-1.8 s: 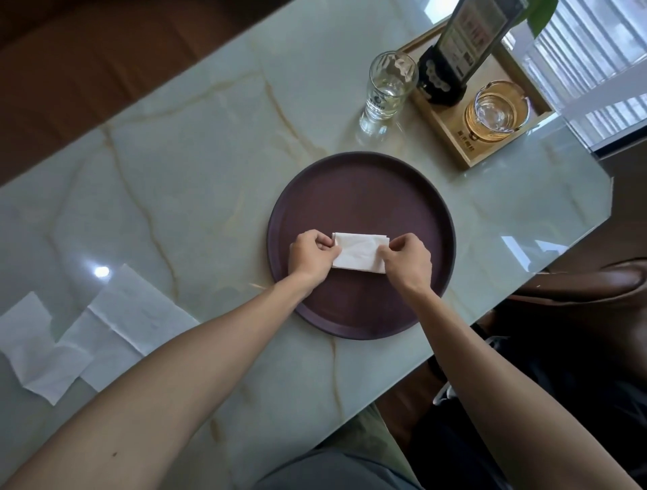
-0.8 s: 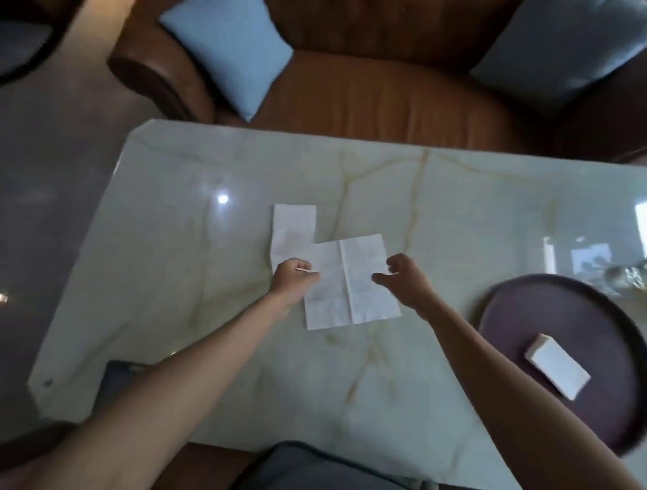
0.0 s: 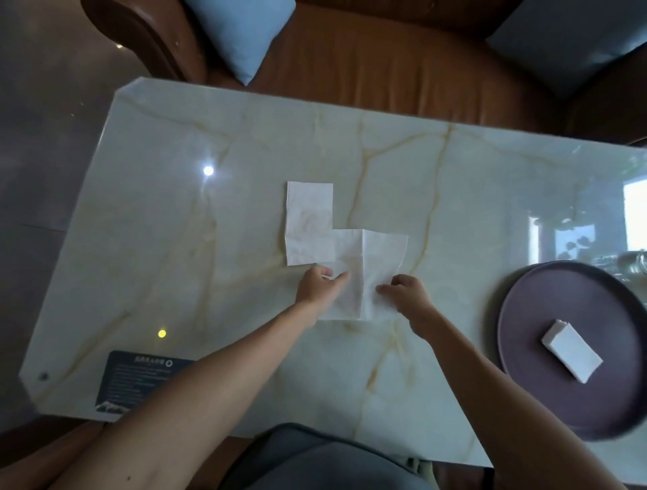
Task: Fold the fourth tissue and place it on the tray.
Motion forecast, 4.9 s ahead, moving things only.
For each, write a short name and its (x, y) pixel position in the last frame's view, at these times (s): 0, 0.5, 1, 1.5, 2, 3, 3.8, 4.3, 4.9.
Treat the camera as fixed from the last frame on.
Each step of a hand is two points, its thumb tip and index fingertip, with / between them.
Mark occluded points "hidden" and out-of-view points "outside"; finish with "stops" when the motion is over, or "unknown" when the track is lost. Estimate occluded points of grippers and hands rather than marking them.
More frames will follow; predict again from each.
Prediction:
white paper tissue: (363, 274) (385, 287) (411, 292) (428, 270) (431, 273) (449, 269) (448, 259) (437, 260) (441, 275)
left hand: (348, 274)/(331, 275) (368, 256)/(364, 283) (404, 275)/(408, 276) (414, 253)/(423, 248) (362, 252)/(358, 244) (454, 272)/(450, 262) (436, 268)/(446, 245) (428, 261)/(439, 254) (436, 249)/(442, 254)
right hand: (380, 292)/(386, 294) (405, 289)/(393, 281) (436, 312)/(450, 328) (442, 300)/(423, 300) (481, 291)/(476, 284) (481, 280)/(483, 291) (491, 272)/(509, 237) (477, 273)/(473, 270) (480, 264)/(476, 266)

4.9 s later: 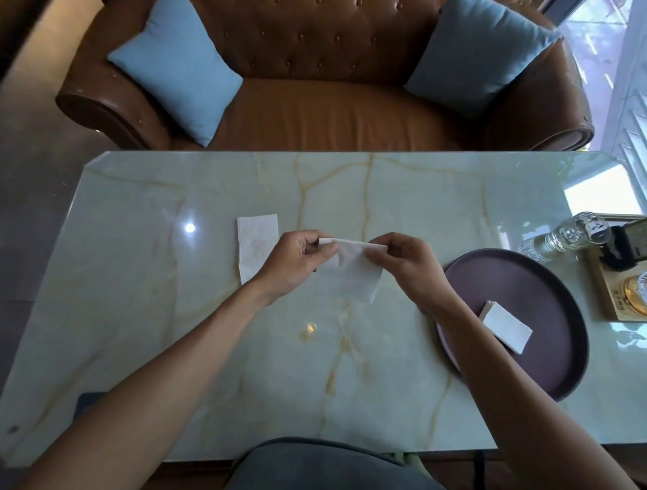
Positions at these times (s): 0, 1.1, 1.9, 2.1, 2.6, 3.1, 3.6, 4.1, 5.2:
white paper tissue: (350, 267) (344, 256) (351, 265) (352, 260) (364, 256) (409, 269) (496, 319) (504, 325) (508, 328)
left hand: (335, 244)/(341, 248) (331, 256)/(335, 245) (327, 242)/(347, 259) (338, 254)/(346, 259) (349, 239)/(347, 266) (395, 249)/(394, 271) (492, 302)/(481, 313) (500, 308)/(494, 303) (373, 250)/(371, 251)
right hand: (369, 250)/(367, 253) (378, 261)/(370, 262) (373, 270)/(372, 273) (370, 259)/(369, 267) (387, 240)/(388, 267) (479, 270)/(458, 283) (522, 332)/(521, 335) (531, 339)/(528, 339) (433, 242)/(438, 254)

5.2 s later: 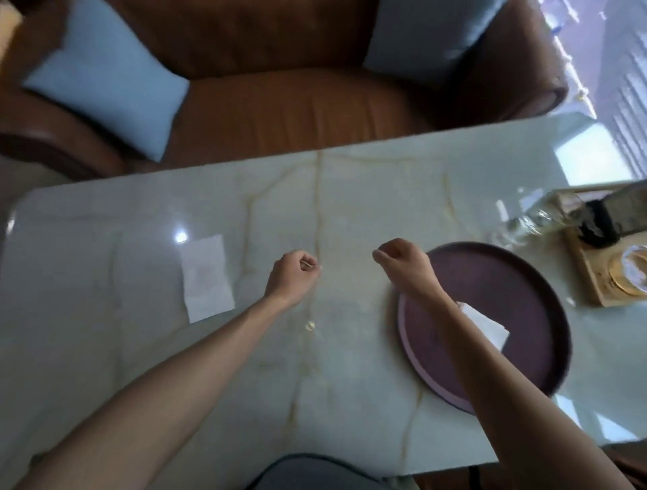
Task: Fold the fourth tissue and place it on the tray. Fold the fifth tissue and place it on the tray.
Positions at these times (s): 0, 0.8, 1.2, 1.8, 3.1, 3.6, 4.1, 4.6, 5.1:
white paper tissue: (206, 278) (206, 276) (206, 291) (212, 298) (248, 325) (258, 313) (255, 309) (253, 300) (252, 306)
left hand: (318, 268)/(316, 269) (183, 285)/(173, 286) (189, 289)/(189, 296) (192, 290)/(204, 292) (212, 300)/(222, 294) (214, 297)/(228, 279) (227, 296)/(240, 289) (222, 302)/(230, 291) (224, 295)/(211, 259)
right hand: (377, 254)/(388, 265) (216, 282)/(233, 274) (213, 291)/(215, 293) (220, 296)/(232, 304) (262, 300)/(247, 298) (257, 301)/(251, 293) (265, 301)/(257, 300) (286, 284)/(286, 282) (267, 313)/(258, 293)

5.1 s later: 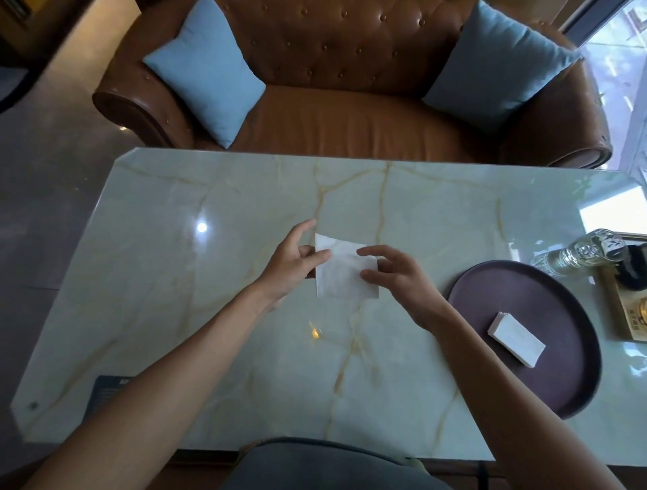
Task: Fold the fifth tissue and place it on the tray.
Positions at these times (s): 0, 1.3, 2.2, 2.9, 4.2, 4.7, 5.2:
white paper tissue: (346, 268) (371, 270) (366, 291) (451, 303) (529, 341) stops
left hand: (329, 252)/(317, 222) (349, 267)/(352, 265) (357, 264)/(360, 273) (441, 276)/(443, 284) (509, 324)/(509, 320) (506, 322)/(496, 312) (499, 339)/(518, 319)
right hand: (363, 273)/(358, 255) (380, 271)/(383, 260) (371, 269)/(367, 279) (464, 293)/(446, 293) (544, 356)/(549, 352) (541, 349)/(544, 350) (512, 358)/(528, 329)

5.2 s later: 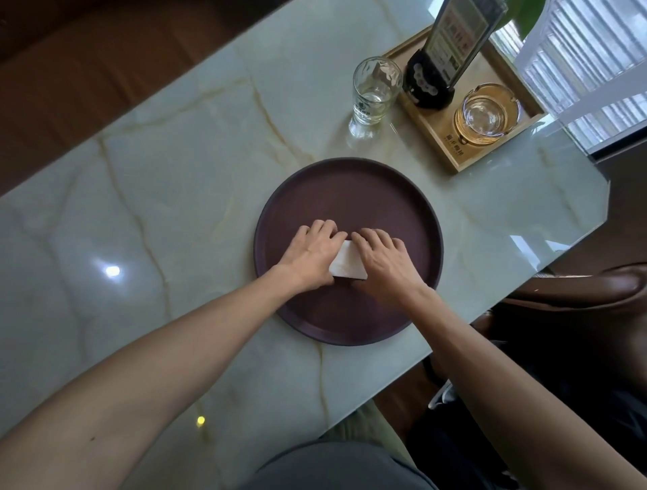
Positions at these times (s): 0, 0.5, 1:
left hand: (331, 271)/(341, 233) (332, 278)/(307, 231) (328, 287)/(322, 264)
right hand: (354, 281)/(357, 236) (380, 263)/(383, 258) (379, 269)/(380, 275)

